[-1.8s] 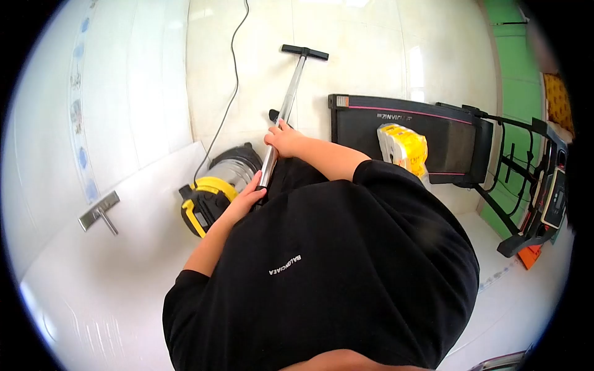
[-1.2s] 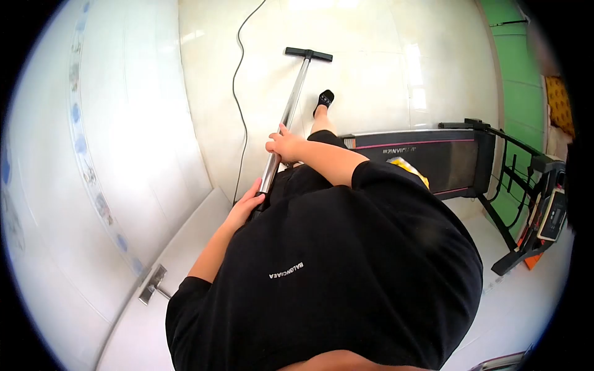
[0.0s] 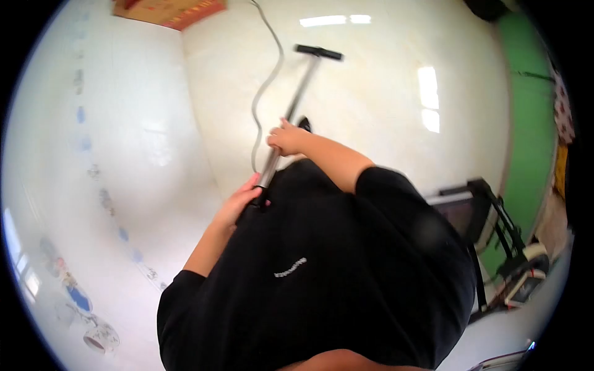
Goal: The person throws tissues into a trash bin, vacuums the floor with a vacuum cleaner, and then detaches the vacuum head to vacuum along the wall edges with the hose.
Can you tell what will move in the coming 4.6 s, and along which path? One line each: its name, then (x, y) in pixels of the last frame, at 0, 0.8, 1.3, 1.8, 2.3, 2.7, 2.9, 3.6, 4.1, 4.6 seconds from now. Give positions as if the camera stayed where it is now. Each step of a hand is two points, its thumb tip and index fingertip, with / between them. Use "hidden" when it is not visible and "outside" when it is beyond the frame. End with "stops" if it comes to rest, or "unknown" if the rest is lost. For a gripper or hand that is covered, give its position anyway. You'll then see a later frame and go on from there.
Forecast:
metal vacuum wand with grey hose: (289, 119) (342, 115) (330, 160) (378, 210) (337, 197) (370, 204) (359, 182) (300, 111) (357, 109) (311, 132)
black vacuum floor head: (318, 52) (410, 105) (386, 164) (419, 232) (379, 224) (410, 234) (403, 223) (383, 109) (425, 107) (377, 126)
left hand: (260, 192)/(262, 178) (272, 146)/(283, 128) (244, 195)/(257, 166) (339, 210)/(351, 194) (262, 184)/(282, 168) (324, 189)/(339, 178) (310, 164)/(324, 151) (221, 152)/(228, 126) (307, 136)/(317, 108) (207, 164)/(219, 139)
right hand: (280, 152)/(276, 147) (300, 131)/(303, 116) (267, 167)/(267, 149) (326, 230)/(330, 226) (316, 232)/(318, 229) (312, 239)/(314, 235) (312, 238)/(314, 235) (330, 227)/(332, 223) (329, 232)/(331, 227) (327, 223)/(328, 219)

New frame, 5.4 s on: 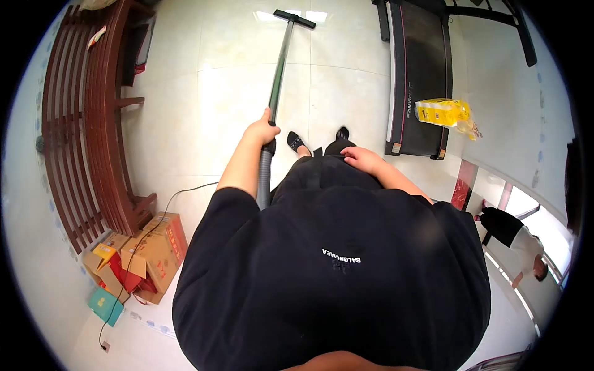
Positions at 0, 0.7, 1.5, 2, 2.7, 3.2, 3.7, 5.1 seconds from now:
metal vacuum wand with grey hose: (278, 79) (276, 114) (333, 93) (335, 79) (266, 123) (299, 246) (298, 264) (260, 249)
black vacuum floor head: (294, 19) (324, 48) (376, 49) (388, 44) (298, 47) (237, 235) (256, 272) (249, 283)
left hand: (276, 132)/(265, 108) (242, 197)/(235, 172) (287, 173)/(278, 149) (289, 136)/(280, 116) (247, 207)/(238, 196) (353, 248)/(344, 250) (324, 253)/(330, 250) (273, 240)/(277, 225)
right hand: (347, 158)/(344, 151) (362, 133)/(360, 130) (402, 110)/(400, 108) (400, 121)/(397, 119) (360, 99)/(358, 96) (352, 71)/(348, 69) (350, 74)/(347, 73) (266, 221)/(268, 224)

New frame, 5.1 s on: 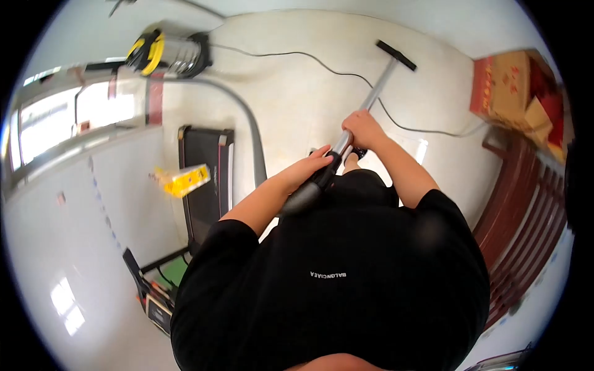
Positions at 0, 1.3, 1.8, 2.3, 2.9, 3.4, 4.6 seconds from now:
metal vacuum wand with grey hose: (364, 109) (283, 262) (301, 258) (370, 171) (438, 97) (386, 104) (468, 97)
black vacuum floor head: (396, 55) (294, 234) (332, 230) (431, 128) (480, 64) (431, 48) (494, 63)
left hand: (330, 159)/(331, 152) (264, 352)/(253, 341) (223, 335)/(239, 310) (311, 242)/(309, 217) (410, 144)/(401, 126) (351, 197)/(336, 175) (462, 141)/(452, 132)
right hand: (349, 137)/(348, 132) (288, 255)/(286, 253) (297, 255)/(291, 253) (340, 189)/(339, 187) (413, 115)/(412, 106) (361, 147)/(360, 138) (447, 113)/(447, 106)

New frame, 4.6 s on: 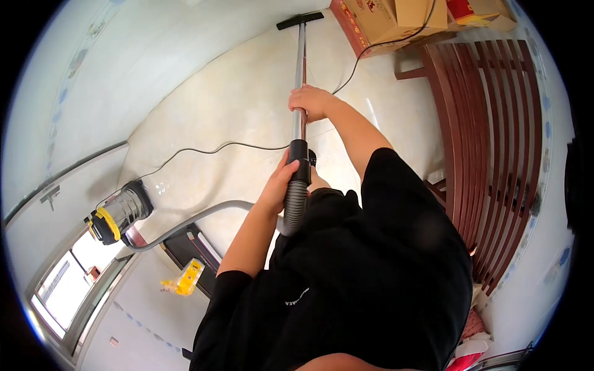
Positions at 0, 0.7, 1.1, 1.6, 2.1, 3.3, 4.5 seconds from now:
metal vacuum wand with grey hose: (300, 88) (313, 127) (286, 179) (325, 212) (394, 178) (359, 187) (364, 198)
black vacuum floor head: (300, 20) (344, 53) (340, 101) (398, 165) (447, 148) (410, 125) (441, 119)
left hand: (298, 163)/(298, 148) (292, 213)/(289, 191) (254, 276)/(249, 249) (260, 284)/(258, 263) (356, 236)/(351, 214) (323, 274)/(314, 251) (296, 324)/(296, 294)
right hand: (300, 117)/(293, 111) (301, 157)/(297, 150) (266, 211)/(262, 208) (293, 242)/(291, 239) (363, 191)/(366, 183) (336, 223)/(333, 218) (363, 173)/(359, 178)

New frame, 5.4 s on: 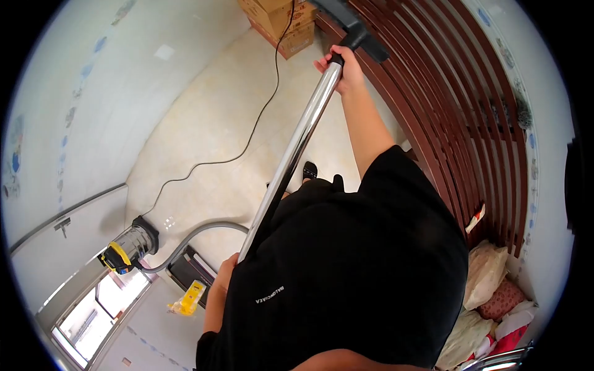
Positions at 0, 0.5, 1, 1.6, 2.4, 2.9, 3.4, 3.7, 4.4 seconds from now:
metal vacuum wand with grey hose: (291, 156) (288, 157) (245, 161) (253, 128) (277, 137) (264, 110) (278, 79) stops
black vacuum floor head: (354, 30) (379, 42) (444, 84) (439, 92) stops
left hand: (245, 260)/(244, 255) (235, 250)/(226, 242) (230, 271)/(229, 266) (245, 231)/(243, 231) (233, 236)/(235, 230) (243, 141)/(245, 130) (260, 106)/(263, 101) (267, 104)/(270, 97) (271, 105)/(272, 100)
right hand: (336, 47)/(333, 52) (356, 49)/(356, 53) (430, 84)/(428, 89) (363, 108)/(359, 106) (274, 108)/(287, 113) (258, 147)/(266, 139) (272, 84)/(270, 93) (274, 88)/(284, 89) (278, 91)/(285, 88)

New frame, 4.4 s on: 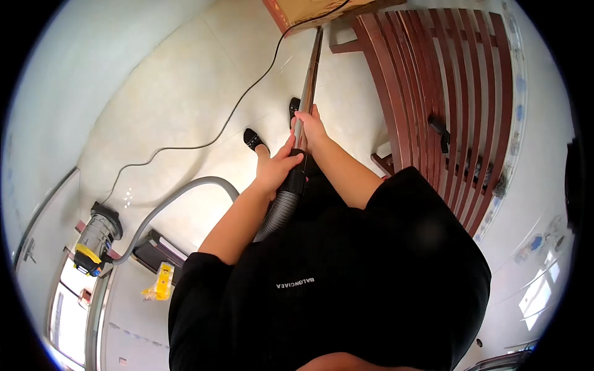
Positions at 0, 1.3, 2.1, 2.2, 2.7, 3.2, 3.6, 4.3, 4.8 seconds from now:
metal vacuum wand with grey hose: (306, 102) (322, 74) (309, 32) (309, 30) (318, 16) (326, 6) (315, 17) (315, 46) (287, 80)
left hand: (301, 155)/(294, 134) (310, 123)/(304, 107) (279, 49)/(282, 43) (273, 42)/(275, 42) (290, 36)/(283, 17) (292, 23)/(300, 6) (273, 46)/(281, 22) (281, 109)/(276, 82) (244, 146)/(243, 118)
right hand: (296, 113)/(302, 105) (324, 72)/(330, 72) (316, 39)/(324, 49) (306, 37)/(315, 46) (309, 19)/(305, 23) (322, 11)/(314, 12) (302, 25)/(297, 30) (306, 76)/(307, 79) (329, 139)/(320, 135)

